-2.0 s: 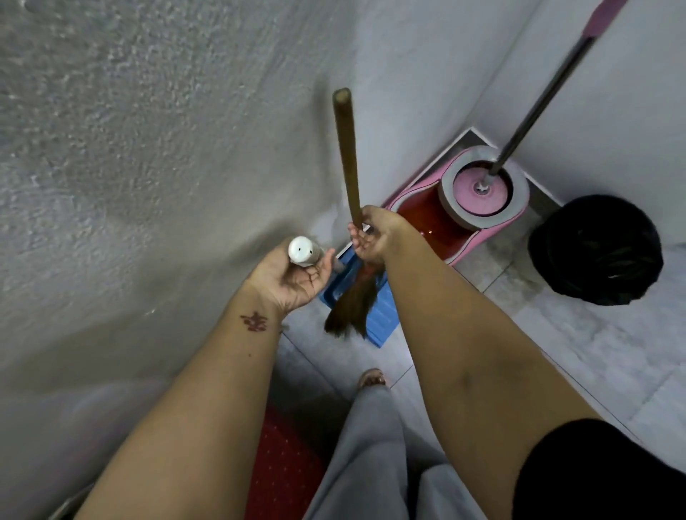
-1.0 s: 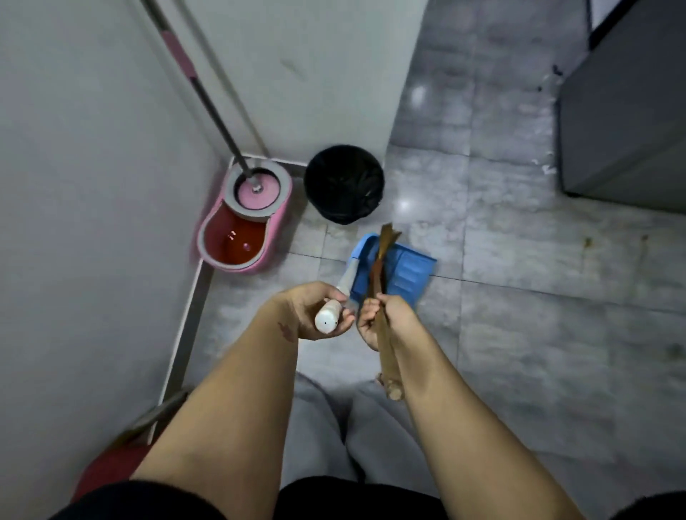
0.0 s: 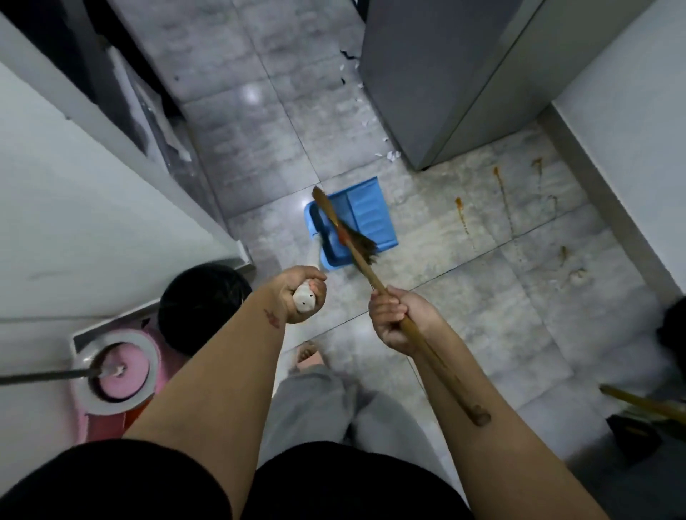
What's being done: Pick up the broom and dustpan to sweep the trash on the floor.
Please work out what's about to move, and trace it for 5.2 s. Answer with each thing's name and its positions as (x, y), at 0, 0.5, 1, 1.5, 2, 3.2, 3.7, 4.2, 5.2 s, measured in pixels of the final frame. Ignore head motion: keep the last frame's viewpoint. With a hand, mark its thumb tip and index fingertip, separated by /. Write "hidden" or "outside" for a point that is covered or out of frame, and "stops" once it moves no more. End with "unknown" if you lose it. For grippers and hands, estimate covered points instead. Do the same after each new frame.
wooden-handled straw broom: (370, 273) (365, 134) (363, 79) (366, 72) (350, 43) (321, 16) outside outside outside
blue dustpan with white handle: (348, 223) (330, 145) (321, 77) (315, 55) (312, 50) (275, 16) outside outside outside
left hand: (327, 282)/(315, 281) (314, 178)/(305, 176) (310, 103)/(302, 98) (296, 78)/(291, 70) (292, 63)/(287, 60) (257, 23)/(253, 20) (257, 0)/outside outside outside
right hand: (379, 287)/(380, 291) (375, 156)/(375, 162) (371, 111)/(367, 109) (361, 96)/(358, 88) (350, 64)/(345, 58) (323, 38)/(317, 30) (332, 16)/(331, 5) (325, 1)/outside outside

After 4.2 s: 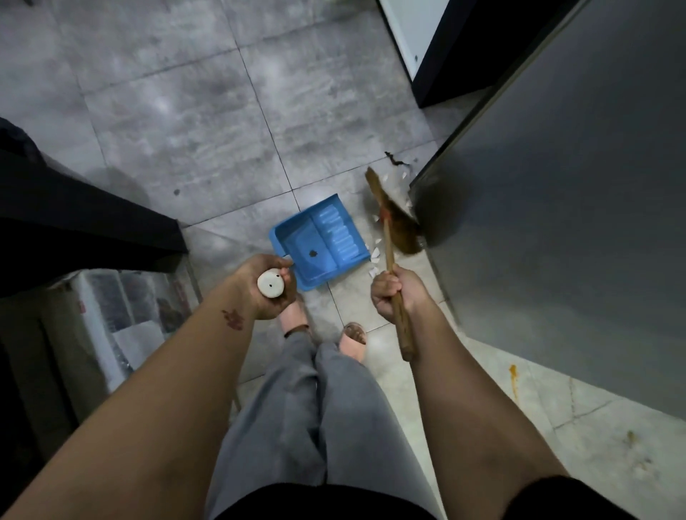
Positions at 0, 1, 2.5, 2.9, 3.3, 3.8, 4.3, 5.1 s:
wooden-handled straw broom: (389, 247) (437, 91) (461, 77) (456, 79) (452, 81) (447, 83) (414, 99) (381, 115)
blue dustpan with white handle: (318, 243) (340, 99) (363, 77) (363, 78) (362, 78) (362, 79) (351, 91) (299, 109)
left hand: (295, 268)/(290, 274) (303, 124)/(302, 131) (327, 87)/(328, 90) unknown
right hand: (390, 266)/(393, 276) (420, 132)/(419, 129) (442, 118)/(435, 118) unknown

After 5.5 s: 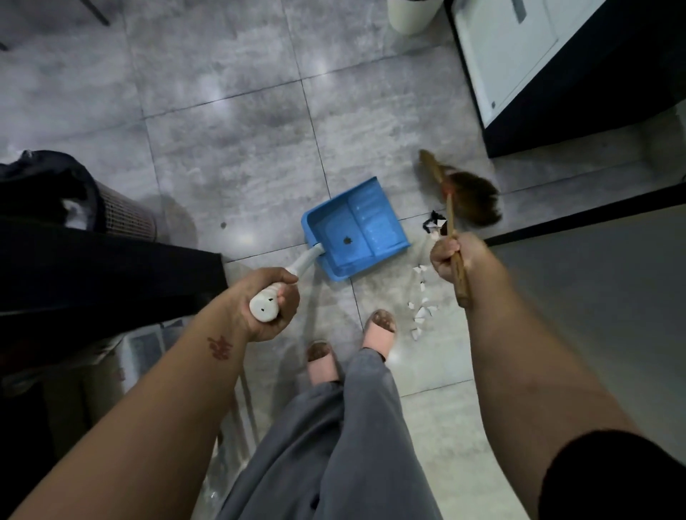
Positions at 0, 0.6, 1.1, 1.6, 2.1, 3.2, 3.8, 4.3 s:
wooden-handled straw broom: (450, 214) (441, 245) (415, 309) (400, 330) (437, 383) (461, 449) (420, 484) (448, 401)
blue dustpan with white handle: (354, 231) (307, 259) (294, 273) (311, 282) (324, 320) (343, 417) (327, 457) (320, 429)
left hand: (300, 284)/(293, 289) (260, 316)/(253, 320) (257, 326)/(251, 334) (279, 327)/(272, 333) (281, 349)/(281, 351) (302, 451)/(295, 465) (289, 489)/(285, 500) (288, 462)/(287, 467)
right hand: (449, 236)/(451, 240) (440, 264)/(444, 276) (420, 335)/(417, 358) (401, 355)/(395, 376) (429, 400)/(441, 421) (460, 476)/(463, 511) (413, 496)/outside (456, 413)/(463, 452)

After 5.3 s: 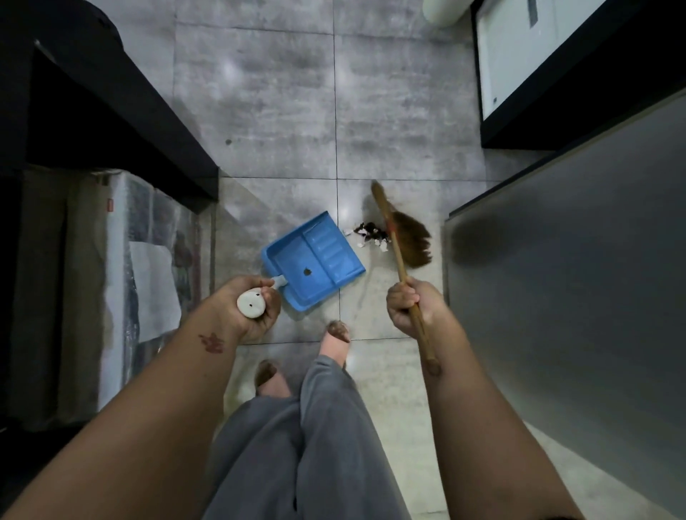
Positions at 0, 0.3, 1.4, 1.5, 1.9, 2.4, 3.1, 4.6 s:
wooden-handled straw broom: (399, 257) (375, 293) (380, 231) (382, 200) (381, 238) (391, 254) (374, 279) (373, 322)
blue dustpan with white handle: (312, 262) (299, 270) (307, 254) (308, 251) (311, 243) (311, 261) (300, 274) (302, 308)
left hand: (277, 285)/(278, 291) (268, 285)/(270, 289) (276, 263)/(278, 267) (277, 259)/(280, 261) (283, 253)/(281, 254) (283, 268)/(283, 271) (272, 281)/(271, 284) (278, 322)/(277, 325)
right hand: (403, 277)/(409, 288) (384, 323)/(386, 339) (387, 257)/(387, 266) (387, 233)/(388, 235) (393, 266)/(399, 273) (397, 270)/(402, 282) (385, 307)/(384, 324) (383, 340)/(387, 361)

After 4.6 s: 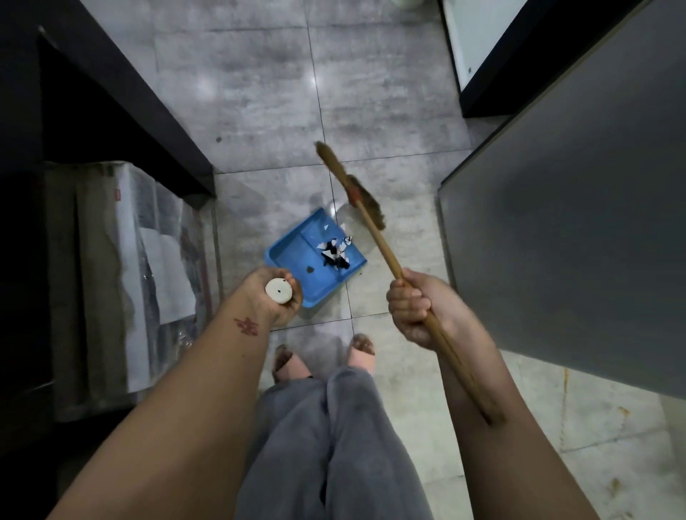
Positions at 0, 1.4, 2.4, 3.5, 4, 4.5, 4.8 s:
wooden-handled straw broom: (386, 252) (373, 345) (362, 429) outside outside hidden hidden
blue dustpan with white handle: (315, 258) (336, 298) (321, 409) outside outside outside hidden
black and white paper scraps: (336, 253) hidden (325, 342) (341, 462) outside outside outside
left hand: (294, 274)/(294, 277) (313, 319)/(310, 325) (297, 425)/(293, 436) outside outside unknown
right hand: (397, 270)/(403, 282) (395, 369)/(402, 385) (375, 441)/(386, 470) outside outside unknown

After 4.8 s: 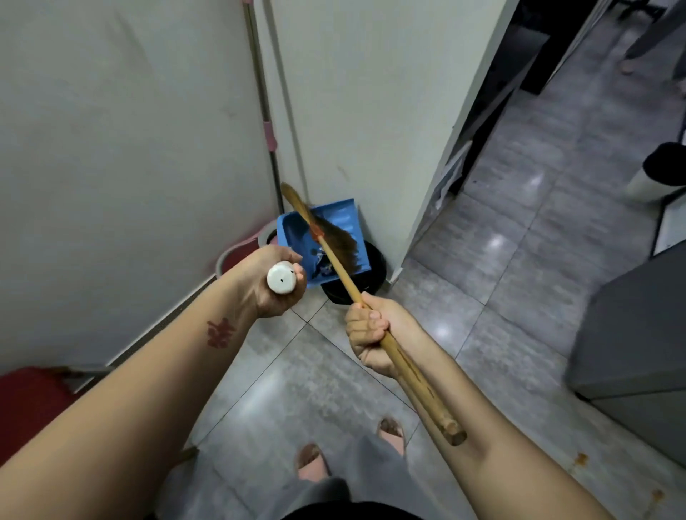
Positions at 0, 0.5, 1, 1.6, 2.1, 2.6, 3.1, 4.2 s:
wooden-handled straw broom: (345, 279) (392, 296) (400, 314) (418, 324) (424, 341) (444, 356) (516, 379) (533, 226)
blue dustpan with white handle: (322, 242) (327, 237) (334, 242) (346, 238) (350, 252) (361, 280) (469, 336) (513, 221)
black and white paper scraps: (325, 265) (326, 267) (345, 274) stops
left hand: (301, 263)/(303, 261) (354, 315)/(352, 317) (355, 347)/(348, 351) (343, 374)/(335, 378) (350, 376)/(341, 376) (374, 371)/(372, 374) (455, 396)/(453, 401) (498, 236)/(496, 237)
right hand: (358, 293)/(364, 306) (408, 330)/(410, 337) (413, 344)/(415, 350) (434, 356)/(438, 364) (437, 369)/(443, 380) (452, 374)/(463, 388) (517, 391)/(537, 411) (525, 239)/(541, 233)

